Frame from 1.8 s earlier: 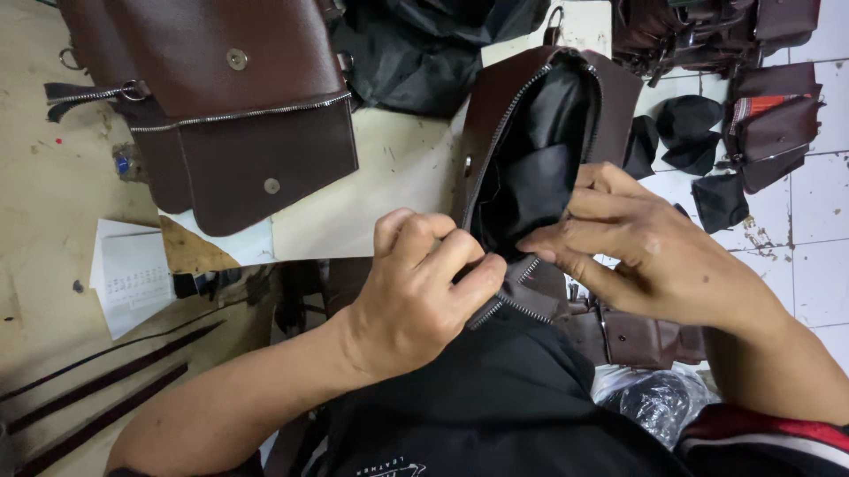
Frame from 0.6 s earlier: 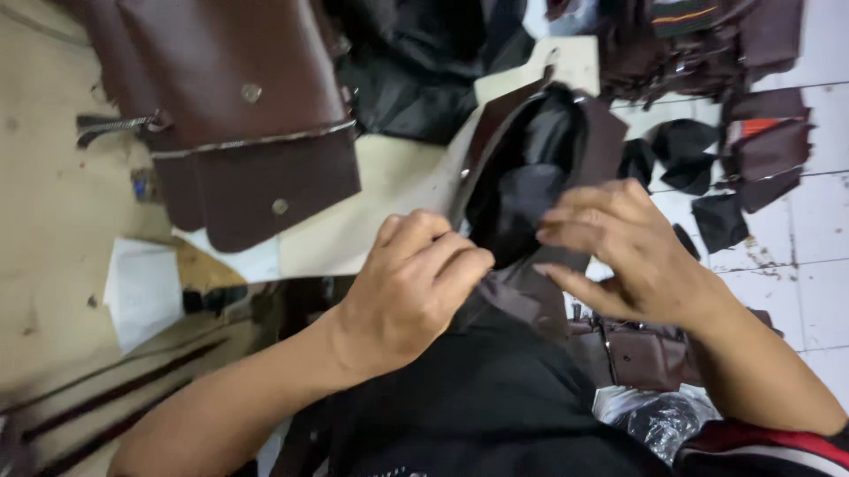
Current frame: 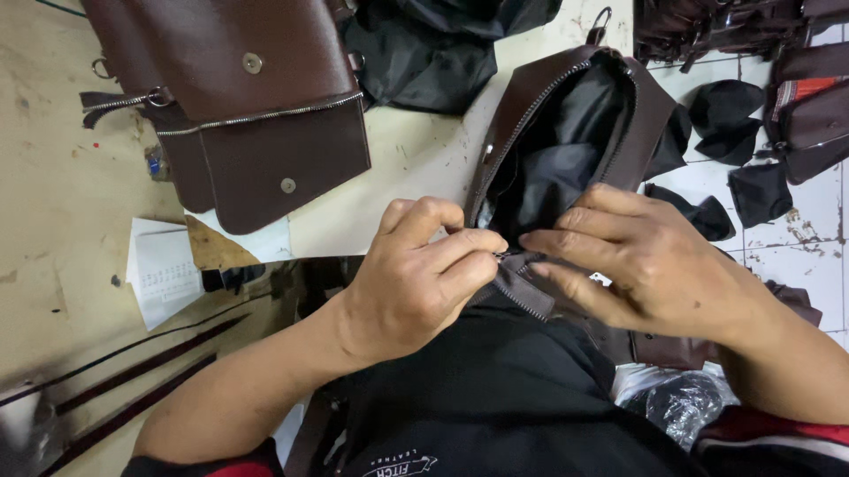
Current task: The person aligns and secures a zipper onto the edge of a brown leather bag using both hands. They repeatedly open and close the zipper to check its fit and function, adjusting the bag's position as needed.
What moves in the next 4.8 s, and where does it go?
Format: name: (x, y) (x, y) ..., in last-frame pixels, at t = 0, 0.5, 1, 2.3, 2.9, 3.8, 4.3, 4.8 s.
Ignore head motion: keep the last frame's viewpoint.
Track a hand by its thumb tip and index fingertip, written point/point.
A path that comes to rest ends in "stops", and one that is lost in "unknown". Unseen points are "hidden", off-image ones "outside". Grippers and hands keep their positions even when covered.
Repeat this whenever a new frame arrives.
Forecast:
brown leather zippered bag with black lining: (566, 179) (574, 191) (581, 213) (576, 200) (532, 197) (532, 235) (518, 237) (513, 213)
left hand: (488, 243)/(476, 271) (493, 248)/(481, 267) (465, 259)/(500, 256) (467, 241)/(512, 234) (399, 216)/(458, 218) (388, 226)/(429, 209) (355, 238)/(425, 205) (417, 188)/(415, 189)
right hand: (536, 274)/(524, 243) (545, 263)/(523, 233) (547, 266)/(541, 246) (524, 245)/(534, 229) (565, 206)/(551, 169) (632, 209)/(637, 184) (569, 180)/(623, 199) (602, 218)/(596, 159)

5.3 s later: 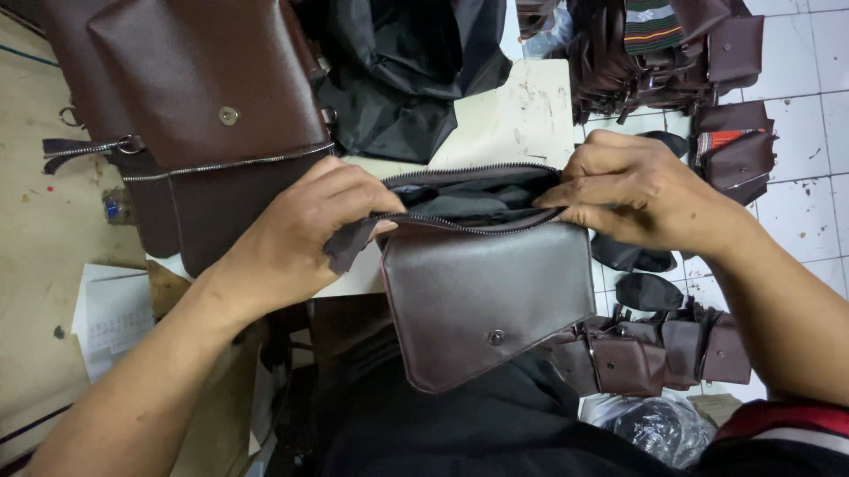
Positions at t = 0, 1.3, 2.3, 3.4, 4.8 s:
brown leather zippered bag with black lining: (484, 258) (476, 242) (497, 275) (511, 282) (545, 299)
left hand: (395, 229)/(400, 225) (388, 207)/(387, 203) (413, 223)/(405, 214) (428, 231)/(423, 224) (481, 272)/(482, 262)
right hand: (565, 221)/(536, 202) (545, 206)/(532, 189) (554, 223)/(539, 211) (551, 233)/(543, 218) (578, 258)/(562, 245)

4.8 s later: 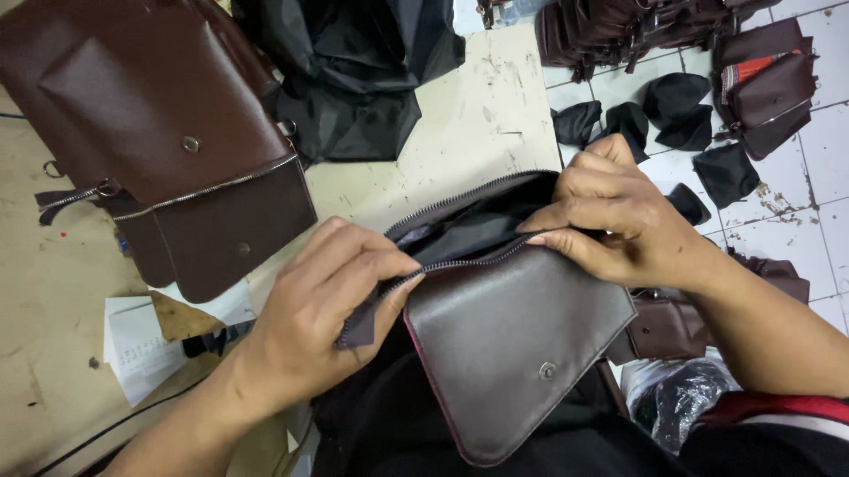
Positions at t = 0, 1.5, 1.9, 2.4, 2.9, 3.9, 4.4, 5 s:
brown leather zippered bag with black lining: (497, 294) (512, 301) (507, 306) (505, 308) (473, 270) (463, 252) stops
left hand: (418, 278)/(417, 268) (433, 335)/(442, 305) (435, 334)/(456, 316) (432, 322)/(456, 313) (394, 302)/(410, 293) (381, 248)/(402, 239) (381, 234)/(389, 226) (372, 241)/(398, 238)
right hand: (537, 244)/(521, 231) (524, 277)/(510, 263) (516, 290)/(503, 277) (494, 309)/(477, 289) (519, 221)/(548, 238) (519, 201)/(484, 206) (504, 187)/(468, 183) (515, 196)/(483, 185)

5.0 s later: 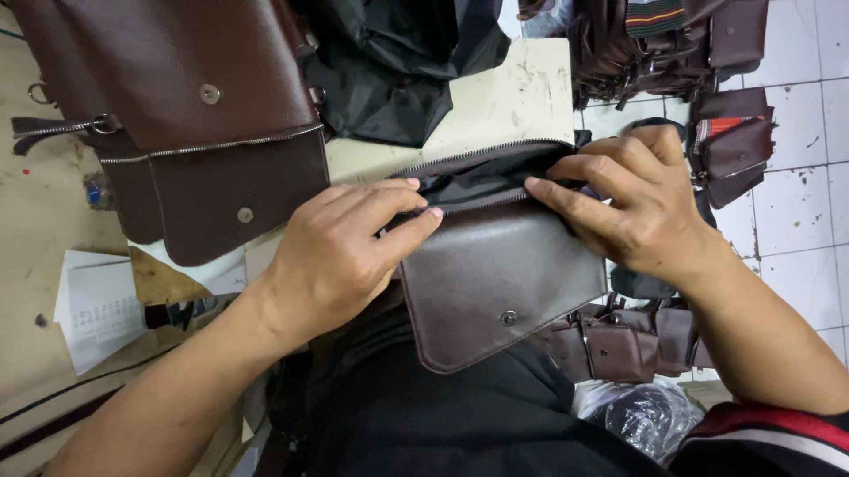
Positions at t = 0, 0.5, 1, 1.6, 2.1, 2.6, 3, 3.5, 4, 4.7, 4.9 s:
brown leather zippered bag with black lining: (497, 241) (499, 238) (502, 245) (510, 227) (513, 220) (501, 216) (503, 221) (506, 230) (500, 238) (510, 257) (521, 255)
left hand: (408, 217)/(435, 217) (420, 216)/(438, 220) (421, 211)/(454, 218) (458, 207)/(510, 200) (471, 221)/(508, 205) (477, 215)/(502, 218) (491, 221)/(485, 204) (485, 252)/(478, 215) (443, 221)/(448, 228) (456, 260)/(444, 274) (476, 269)/(475, 264)
right hand: (559, 192)/(527, 177) (555, 195)/(544, 195) (566, 209)/(531, 194) (575, 193)/(551, 178) (581, 203)/(557, 183) (519, 197)/(538, 192) (533, 206)/(528, 200) (521, 215)/(514, 215) (485, 237)/(482, 221) (535, 228)/(529, 242) (513, 246)/(521, 253)

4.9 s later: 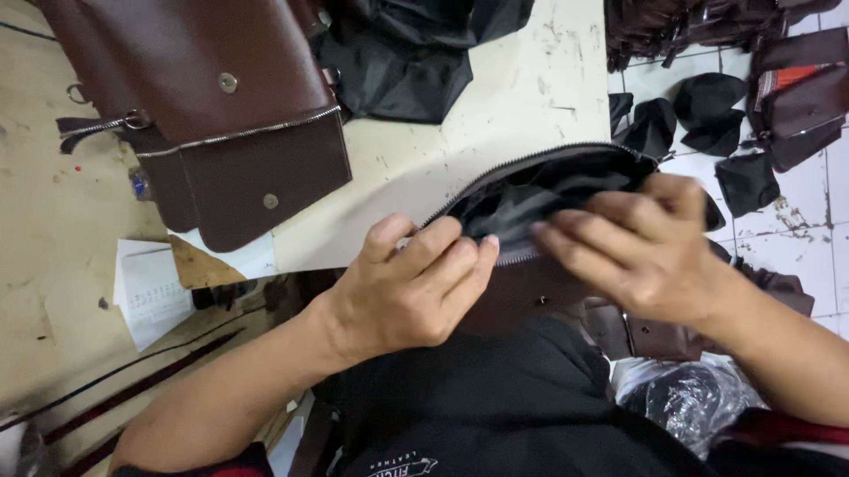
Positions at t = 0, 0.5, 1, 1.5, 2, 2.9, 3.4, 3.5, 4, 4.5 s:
brown leather zippered bag with black lining: (541, 236) (533, 255) (534, 220) (501, 170) (489, 161) (499, 165) (536, 223) (554, 245) (570, 296) (591, 228)
left hand: (491, 252)/(491, 247) (475, 250)/(464, 271) (456, 204)/(483, 214) (413, 142)/(436, 141) (409, 119)/(423, 117) (409, 119)/(418, 128) (464, 254)/(474, 248) (485, 326)/(482, 296) (487, 193)/(537, 172) (461, 190)/(469, 184)
right hand: (535, 226)/(543, 233) (606, 231)/(616, 240) (600, 202)/(557, 207) (563, 124)/(522, 117) (552, 95)/(505, 95) (555, 95)/(548, 84) (585, 145)/(575, 134) (597, 163)/(589, 165) (583, 221)/(587, 222) (591, 208)/(569, 192)

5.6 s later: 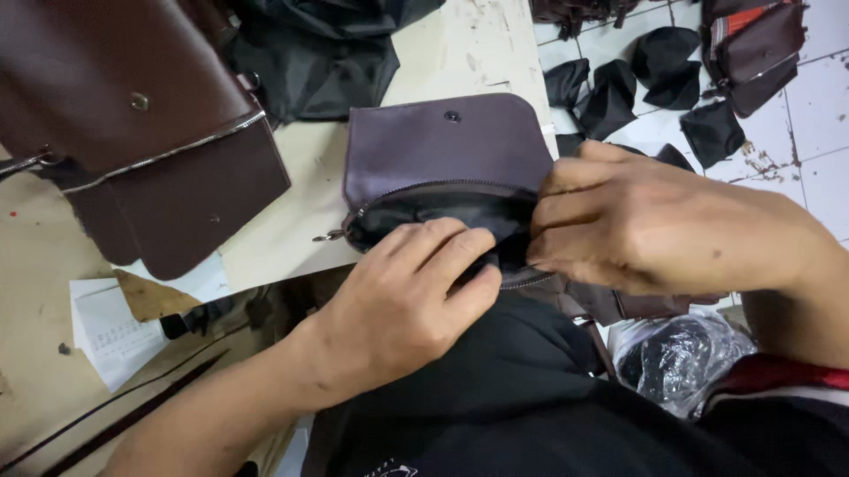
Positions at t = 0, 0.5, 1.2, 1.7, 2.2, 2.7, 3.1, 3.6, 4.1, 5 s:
brown leather zippered bag with black lining: (455, 201) (455, 199) (447, 194) (450, 199) (452, 194) (444, 196) (421, 184) (409, 175) (431, 169) (431, 184)
left hand: (475, 252)/(474, 280) (484, 260)/(487, 270) (489, 259)/(485, 276) (500, 280)/(498, 281) (512, 287)/(505, 266) (391, 261)/(378, 240) (384, 237)/(379, 225) (380, 226)/(376, 214) (393, 225)/(390, 214) (407, 245)/(398, 249)
right hand: (547, 278)/(547, 270) (543, 271)/(522, 250) (513, 222)/(541, 238) (544, 228)/(541, 221) (553, 238)/(542, 227) (567, 227)/(519, 207) (450, 228)/(445, 219) (449, 213)/(411, 202) (459, 217)/(433, 210) (484, 236)/(445, 225)

